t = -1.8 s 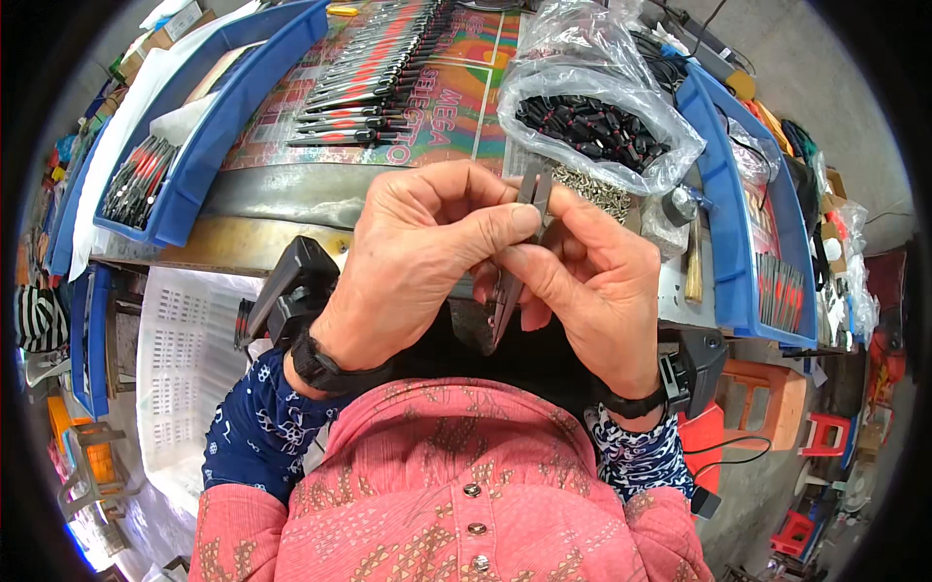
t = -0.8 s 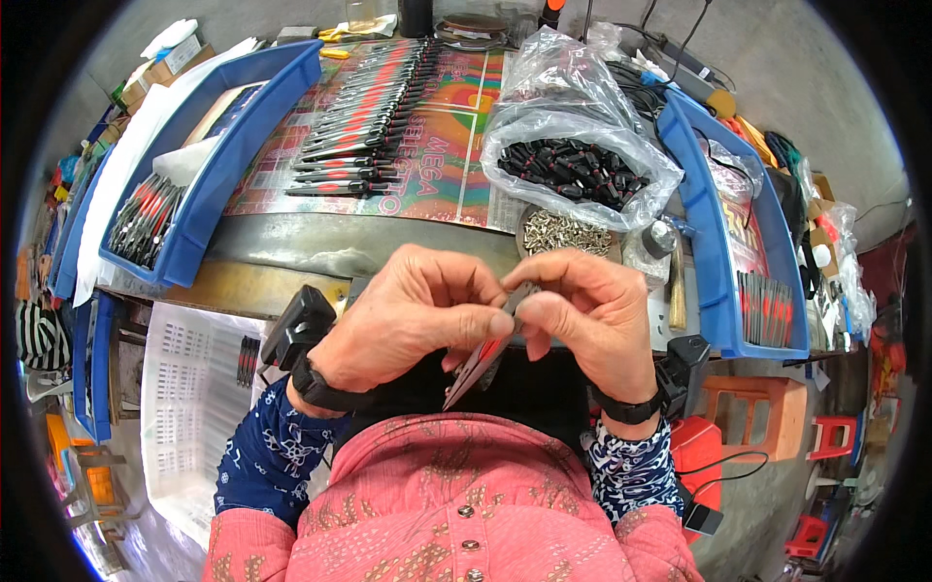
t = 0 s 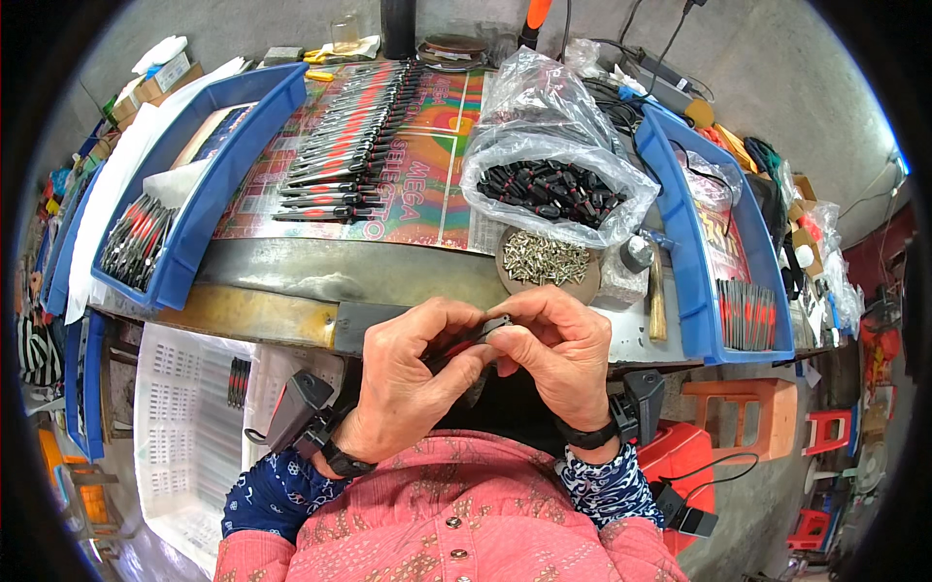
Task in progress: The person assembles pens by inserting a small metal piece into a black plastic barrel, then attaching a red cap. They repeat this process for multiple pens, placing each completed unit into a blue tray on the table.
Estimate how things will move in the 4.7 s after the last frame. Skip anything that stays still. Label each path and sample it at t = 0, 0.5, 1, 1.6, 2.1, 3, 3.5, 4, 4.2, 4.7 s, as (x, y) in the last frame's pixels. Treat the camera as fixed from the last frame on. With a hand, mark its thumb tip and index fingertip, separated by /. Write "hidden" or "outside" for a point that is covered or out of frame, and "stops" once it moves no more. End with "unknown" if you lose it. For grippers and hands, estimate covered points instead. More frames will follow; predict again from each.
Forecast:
pair of grey and red compass legs: (456, 348) (452, 348) (450, 355) (448, 356) (448, 356) (445, 358) (438, 358) (430, 356) stops
left hand: (490, 349)/(479, 326) (479, 353)/(473, 327) (481, 357)/(473, 337) (479, 353)/(475, 336) (478, 354)/(474, 338) (473, 361)/(468, 342) (465, 364)/(458, 341) (457, 358)/(454, 338) stops
right hand: (493, 332)/(493, 315) (489, 335)/(489, 317) (487, 342)/(489, 328) (487, 343)/(485, 326) (487, 344)/(485, 327) (515, 325)/(512, 315) (532, 302)/(525, 296) (541, 295)/(534, 289) (542, 293)/(535, 287) (532, 298)/(527, 291)

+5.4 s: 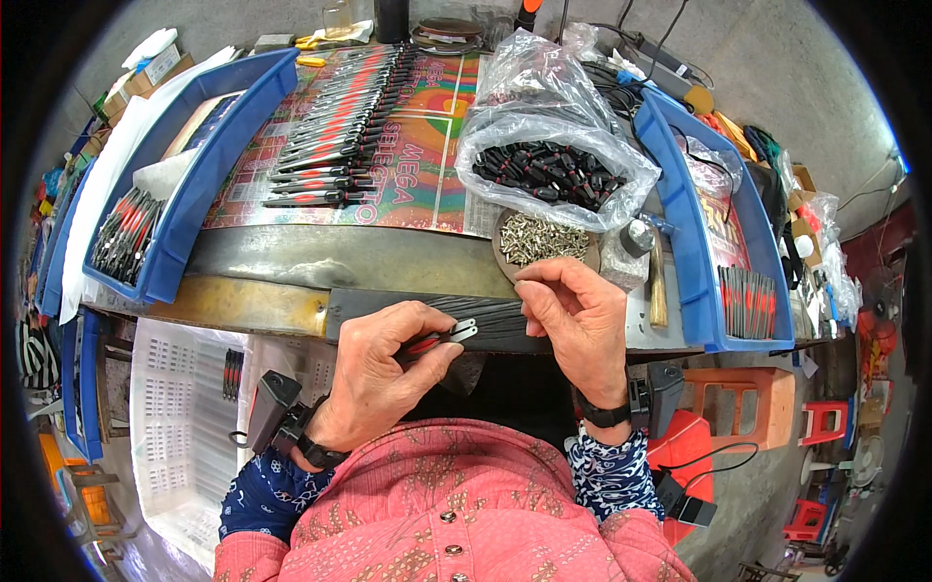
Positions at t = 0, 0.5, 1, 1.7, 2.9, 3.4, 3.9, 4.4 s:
right hand: (521, 286)/(517, 278) (521, 281)/(519, 275) (522, 279)/(519, 274) (530, 265)/(527, 257) (527, 242)/(524, 239) (519, 234)/(519, 229) (511, 234)/(514, 228) (517, 232)/(522, 224)

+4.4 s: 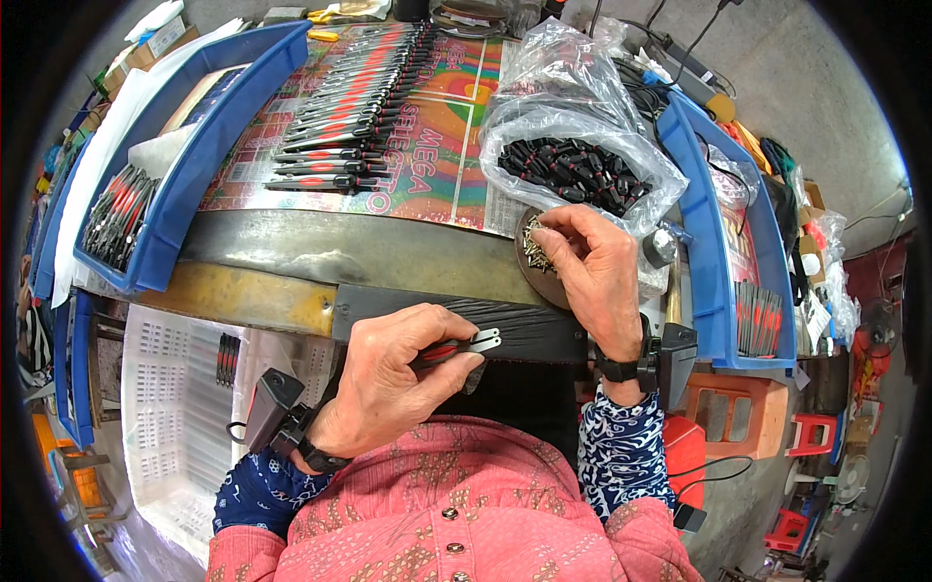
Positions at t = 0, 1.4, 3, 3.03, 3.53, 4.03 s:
right hand: (540, 232)/(545, 224) (556, 230)/(560, 215) (584, 197)/(581, 177) (581, 199)/(578, 178) (579, 198)/(576, 182) (576, 309)/(579, 279)

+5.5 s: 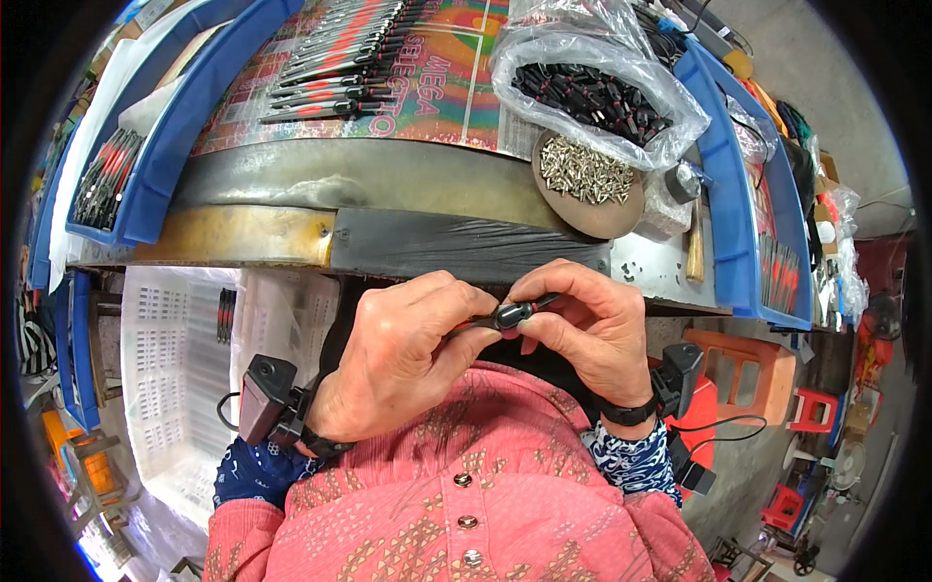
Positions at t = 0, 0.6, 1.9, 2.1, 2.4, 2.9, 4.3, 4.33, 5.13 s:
pair of grey and red compass legs: (454, 329) (451, 349) (472, 326) (470, 321) (452, 302) (445, 291) (452, 314) (452, 315) hidden
black plastic cap with red ring: (518, 311) (508, 333) (525, 316) (523, 310) (507, 289) (497, 279) (506, 297) (506, 298) (504, 311)
small silver screw: hidden hidden hidden hidden hidden hidden (580, 258) (573, 265) (514, 306)
left hand: (487, 333)/(487, 310) (484, 351)/(481, 327) (500, 327)/(500, 303) (493, 319)/(499, 297) (479, 305)/(480, 272) (473, 297)/(472, 268) (479, 318)/(471, 291) (479, 318)/(473, 293) (485, 332)/(484, 306)
right hand: (521, 320)/(513, 294) (506, 342)/(507, 315) (542, 317)/(538, 286) (590, 258)/(605, 233) (585, 238)/(605, 200) (579, 242)/(597, 200) (590, 258)/(600, 246) (581, 267)/(592, 254) (517, 309)/(532, 294)

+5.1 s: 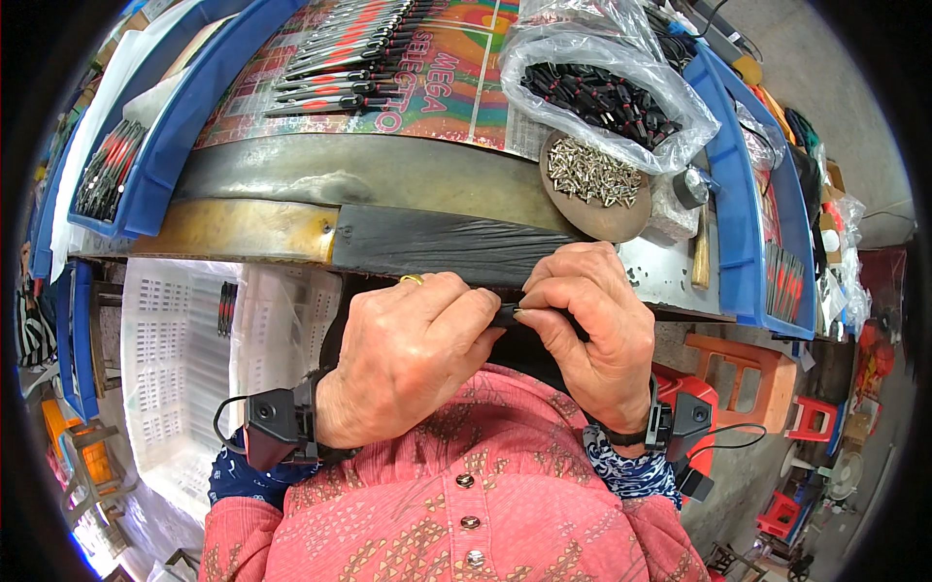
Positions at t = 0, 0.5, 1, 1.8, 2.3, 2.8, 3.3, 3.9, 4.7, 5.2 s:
pair of grey and red compass legs: hidden hidden hidden hidden hidden hidden (480, 274) (471, 287) (464, 308) (475, 314)
black plastic cap with red ring: (507, 313) (508, 311) (509, 305) (511, 312) (520, 304) (541, 285) (510, 266) (508, 276) (518, 291) (518, 298)
left hand: (487, 334)/(487, 308) (482, 334)/(494, 304) (482, 320)/(498, 296) (489, 324)/(499, 299) (493, 315)/(506, 293) (504, 303)/(512, 278) (484, 287)/(487, 259) (482, 297)/(482, 272) (492, 314)/(484, 288) (498, 320)/(494, 296)
right hand: (520, 312)/(536, 297) (519, 319)/(529, 301) (515, 302)/(506, 298) (520, 297)/(510, 297) (529, 286)/(524, 292) (562, 274)/(566, 259) (583, 247)/(610, 204) (593, 243)/(600, 217) (548, 297)/(561, 282) (532, 309)/(537, 293)

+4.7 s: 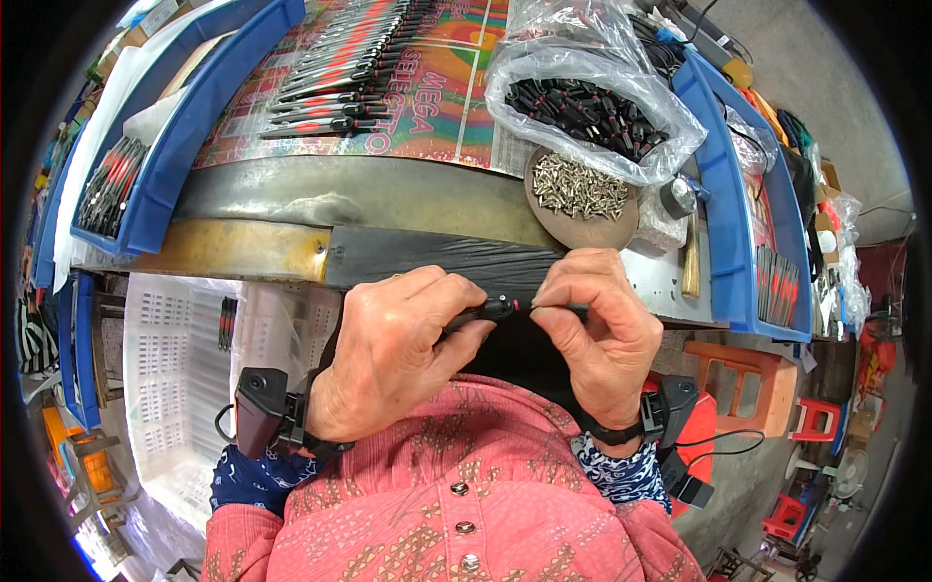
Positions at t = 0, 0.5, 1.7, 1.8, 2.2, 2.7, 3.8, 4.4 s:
small silver screw: (532, 307) (513, 304) (510, 302) (509, 303) hidden hidden hidden hidden
right hand: (533, 312)/(545, 297) (517, 325)/(521, 308) (519, 307)/(506, 278) (514, 301)/(500, 287) (505, 298)/(500, 300) (511, 314)/(505, 305) (514, 317)/(507, 304) (503, 309)/(497, 305)

